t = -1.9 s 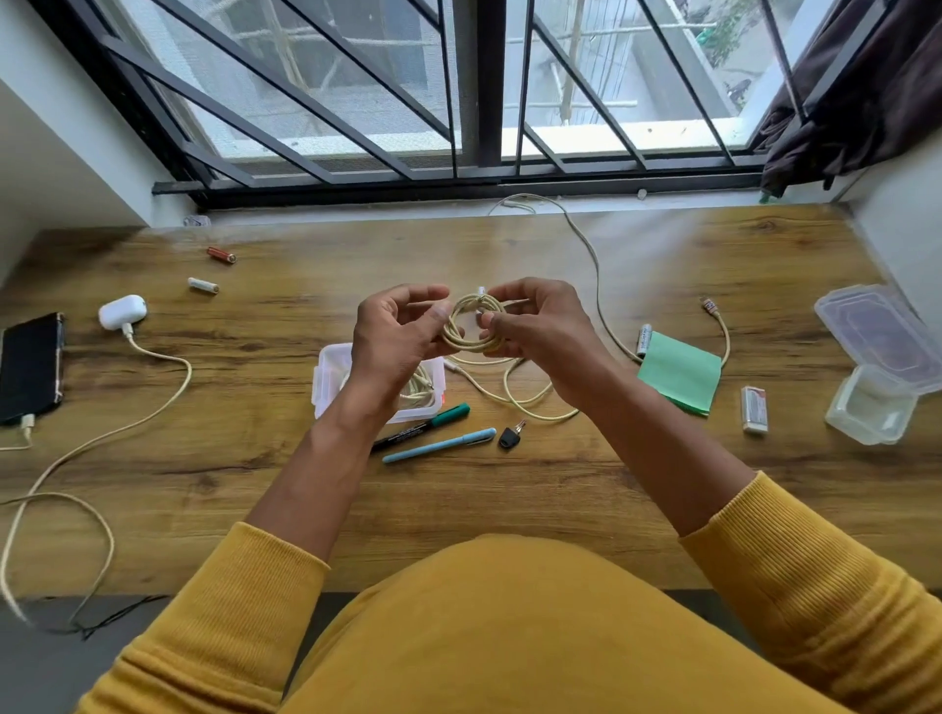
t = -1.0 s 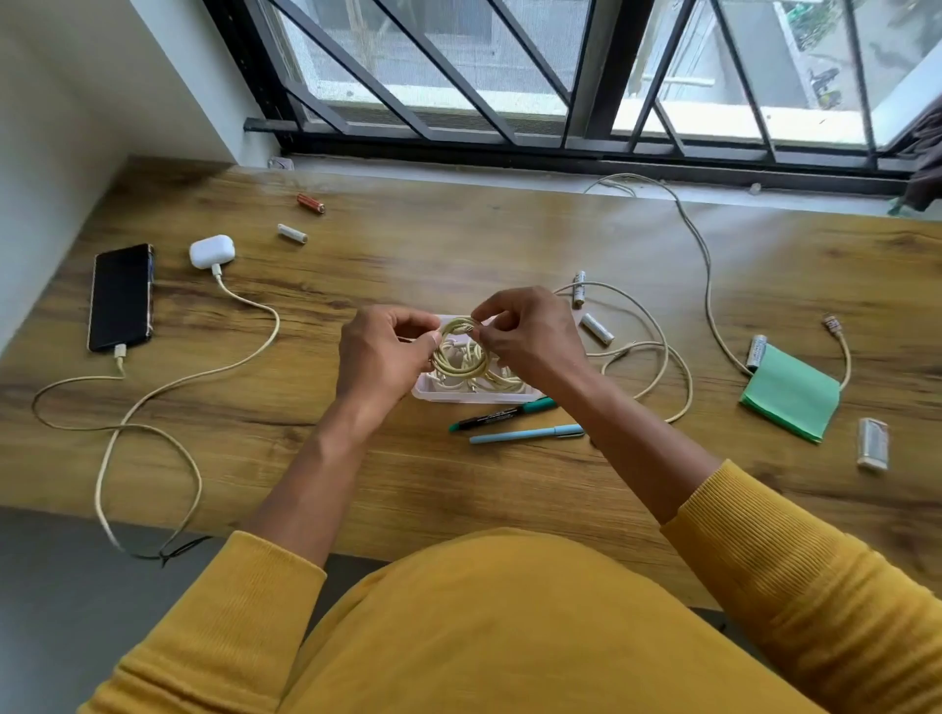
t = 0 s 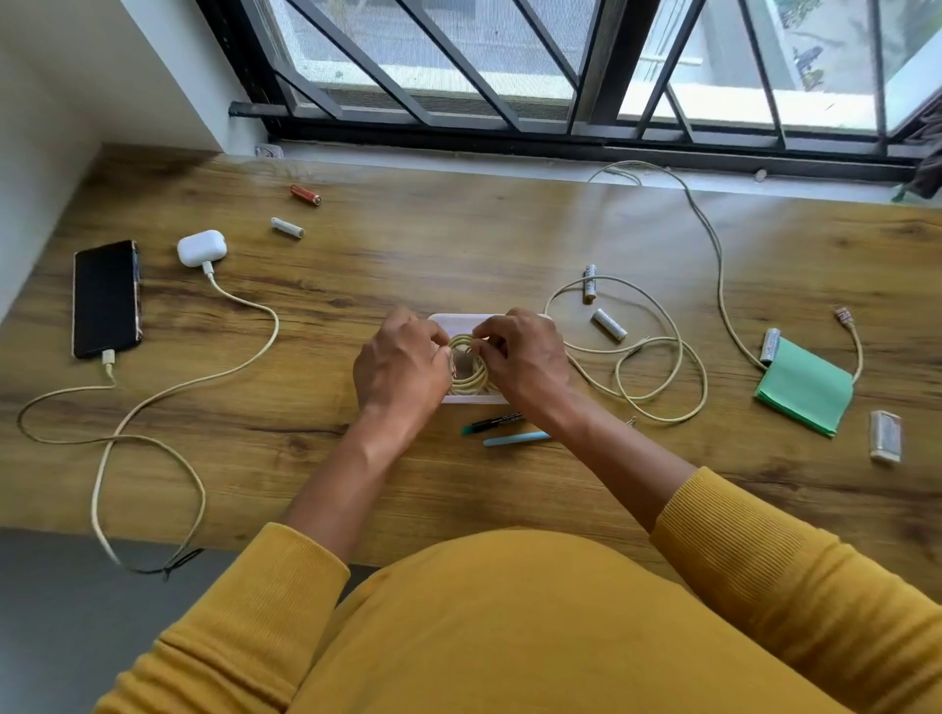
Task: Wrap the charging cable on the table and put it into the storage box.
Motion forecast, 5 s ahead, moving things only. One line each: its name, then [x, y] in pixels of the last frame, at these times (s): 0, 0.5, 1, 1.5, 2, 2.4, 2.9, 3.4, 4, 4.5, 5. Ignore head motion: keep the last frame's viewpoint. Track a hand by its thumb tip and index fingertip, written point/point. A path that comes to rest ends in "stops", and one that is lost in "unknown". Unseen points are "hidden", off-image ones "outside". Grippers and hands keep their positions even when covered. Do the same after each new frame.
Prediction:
beige charging cable: [636, 347] [636, 347] [636, 347] [665, 332] [668, 317] [726, 332] [766, 361] [820, 329] [747, 285] [704, 307] [759, 284]
left hand: [441, 342]/[441, 334] [497, 326]/[501, 321] [594, 332]/[601, 325] [601, 331]/[610, 325] [626, 339]/[629, 306] [663, 298]/[679, 283] [746, 294]/[730, 263] [767, 313]/[717, 343] [692, 230]/[688, 262] [736, 250]/[733, 262] [750, 244]/[749, 265]
right hand: [478, 337]/[477, 329] [553, 329]/[544, 322] [649, 380]/[641, 370] [606, 386]/[604, 378] [671, 324]/[668, 322] [721, 316]/[720, 314] [827, 223]/[765, 256] [929, 179]/[881, 203] [883, 224]/[827, 287] [750, 265]/[699, 285] [780, 244]/[727, 277]

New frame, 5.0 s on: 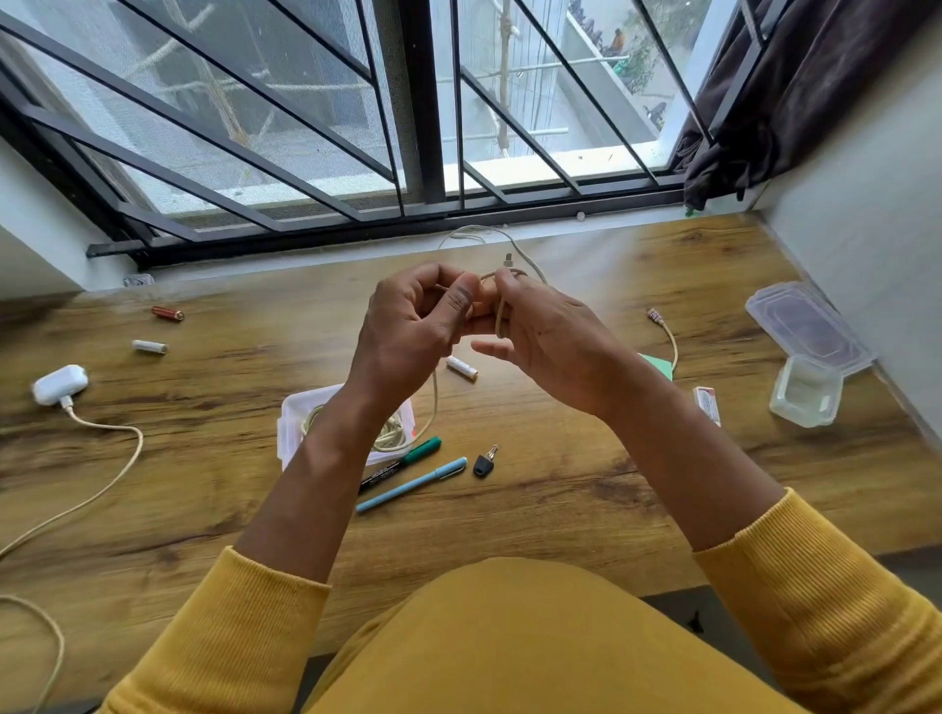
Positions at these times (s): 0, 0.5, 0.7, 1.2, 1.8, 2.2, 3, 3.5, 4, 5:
beige charging cable: [471, 312] [474, 320] [463, 319] [443, 309] [478, 289] [486, 309] [448, 309] [488, 252] [454, 306] [483, 253]
left hand: [475, 282]/[482, 297] [498, 324]/[484, 350] [479, 325]/[456, 334] [469, 314]/[455, 313] [464, 321]/[465, 333] [463, 345]/[460, 370] [441, 318]/[426, 332] [459, 332]/[453, 366] [433, 308]/[425, 335] [440, 290]/[458, 331]
right hand: [497, 277]/[468, 310] [549, 210]/[540, 245] [517, 235]/[527, 285] [450, 355]/[492, 372] [467, 295]/[485, 287] [508, 210]/[514, 244] [471, 332]/[495, 360] [516, 196]/[506, 225] [479, 234]/[494, 289] [452, 295]/[459, 285]

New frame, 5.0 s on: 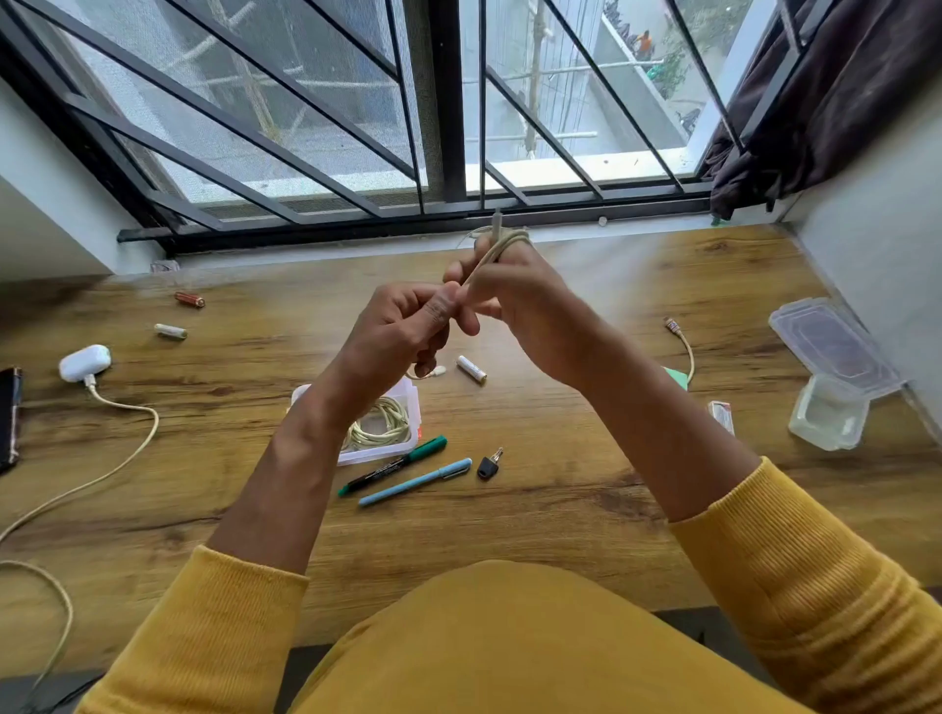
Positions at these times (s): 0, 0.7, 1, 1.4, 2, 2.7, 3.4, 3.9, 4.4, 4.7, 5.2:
beige charging cable: [496, 253] [476, 315] [445, 355] [469, 313] [474, 325] [480, 345] [465, 329] [442, 322] [445, 309] [447, 300] [439, 318]
left hand: [451, 288]/[467, 331] [440, 317]/[412, 324] [427, 302]/[410, 304] [451, 322]/[441, 304] [445, 300]/[442, 282] [467, 290]/[470, 305] [440, 283]/[436, 295] [415, 283]/[429, 290] [413, 297]/[420, 287] [410, 288]/[422, 272] [430, 312]/[427, 297]
right hand: [462, 295]/[469, 284] [449, 298]/[476, 338] [426, 383]/[475, 409] [441, 349]/[449, 364] [469, 290]/[447, 327] [475, 308]/[462, 362] [448, 291]/[445, 308] [450, 312]/[447, 290] [457, 302]/[481, 279] [466, 298]/[485, 284] [445, 310]/[464, 294]

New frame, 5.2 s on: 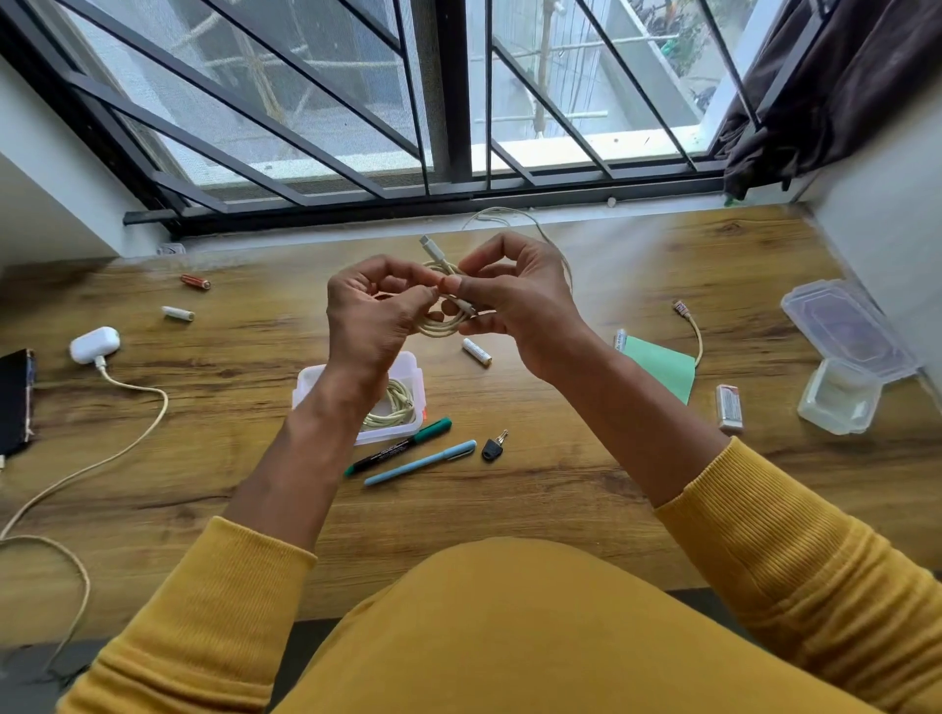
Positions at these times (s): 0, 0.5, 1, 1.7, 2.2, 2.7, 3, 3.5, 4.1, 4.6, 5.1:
beige charging cable: [443, 299] [433, 295] [443, 286] [446, 295] [462, 286] [466, 278] [461, 280] [436, 288] [431, 303] [453, 303] [456, 312]
left hand: [434, 293]/[430, 277] [411, 267]/[400, 247] [412, 270]/[430, 258] [443, 308]/[414, 232] [445, 288]/[427, 236] [440, 260]/[441, 239] [449, 272]/[435, 257] [423, 265]/[405, 245] [406, 269]/[408, 251] [418, 257]/[430, 255] [447, 297]/[428, 263]
right hand: [448, 290]/[468, 274] [443, 285]/[460, 273] [458, 279]/[470, 266] [459, 285]/[476, 273] [480, 267]/[492, 260] [475, 263]/[485, 255] [472, 252]/[480, 246] [439, 267]/[453, 259] [442, 286]/[450, 275] [465, 284]/[475, 276] [458, 287]/[467, 280]

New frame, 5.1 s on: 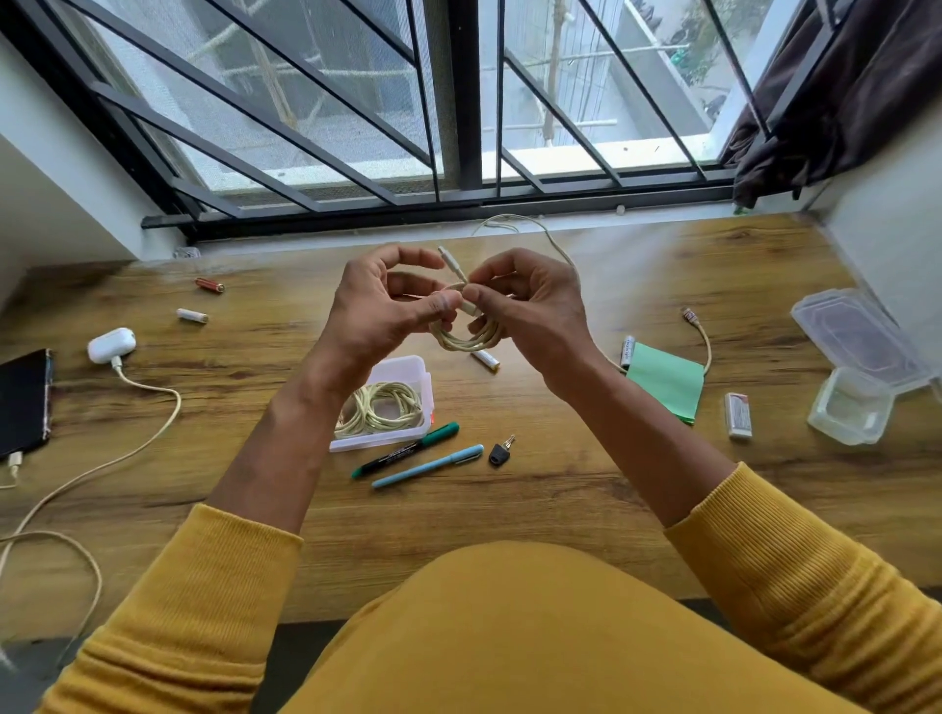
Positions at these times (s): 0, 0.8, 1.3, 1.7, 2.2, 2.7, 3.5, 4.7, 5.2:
beige charging cable: [465, 317] [471, 314] [461, 313] [465, 301] [460, 290] [454, 297] [454, 292] [371, 397] [374, 406]
left hand: [457, 302]/[439, 268] [465, 287]/[454, 279] [458, 284]/[456, 271] [457, 276]/[455, 263] [443, 266]/[446, 249] [420, 276]/[443, 259] [427, 259]/[421, 259] [351, 377]/[349, 388] [364, 379]/[365, 383]
right hand: [467, 292]/[477, 285] [484, 282]/[482, 281] [471, 292]/[473, 301] [478, 291]/[480, 274] [474, 278]/[469, 257] [455, 285]/[463, 271] [471, 280]/[471, 273] [399, 376]/[398, 367] [405, 378]/[402, 383]

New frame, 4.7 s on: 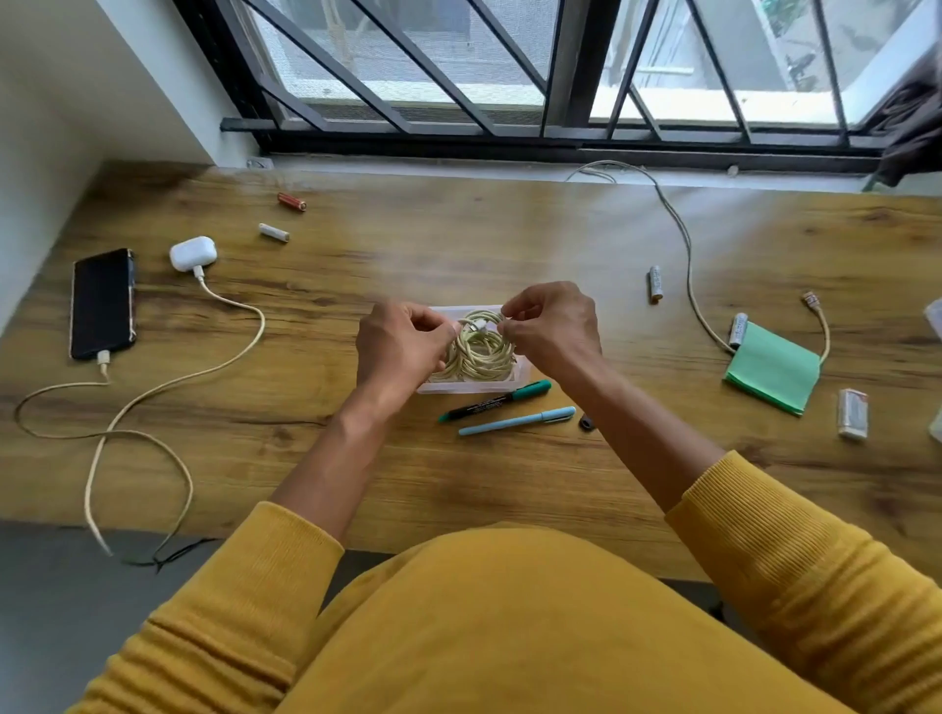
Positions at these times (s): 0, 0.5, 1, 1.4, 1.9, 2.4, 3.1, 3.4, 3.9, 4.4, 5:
beige charging cable: [478, 345] [477, 353] [485, 356] [505, 354] stops
long beige charging cable: [687, 250] [687, 250] [687, 250] [687, 250] [687, 250] [689, 255] [741, 237] [782, 208] [718, 192] [661, 168] [697, 213]
green sticky note pad: [773, 368] [773, 368] [773, 368] [773, 368] [773, 368] [773, 368] [842, 354] [856, 362] stops
left hand: [454, 320]/[453, 331] [465, 324]/[466, 328] [474, 327]/[468, 326] [525, 289]/[528, 289] [661, 319]/[664, 317] [689, 319]/[691, 313] [691, 305]/[693, 297] [708, 277]/[707, 265] [746, 123]/[752, 105] [604, 117]/[616, 122] [673, 275]/[668, 284]
right hand: [502, 325]/[502, 316] [506, 329]/[500, 333] [513, 338]/[506, 337] [617, 310]/[608, 303] [721, 327]/[720, 318] [725, 326]/[724, 324] [781, 241]/[778, 246] [820, 180]/[811, 178] [800, 145]/[791, 125] [837, 158]/[824, 214] [838, 104]/[807, 71]

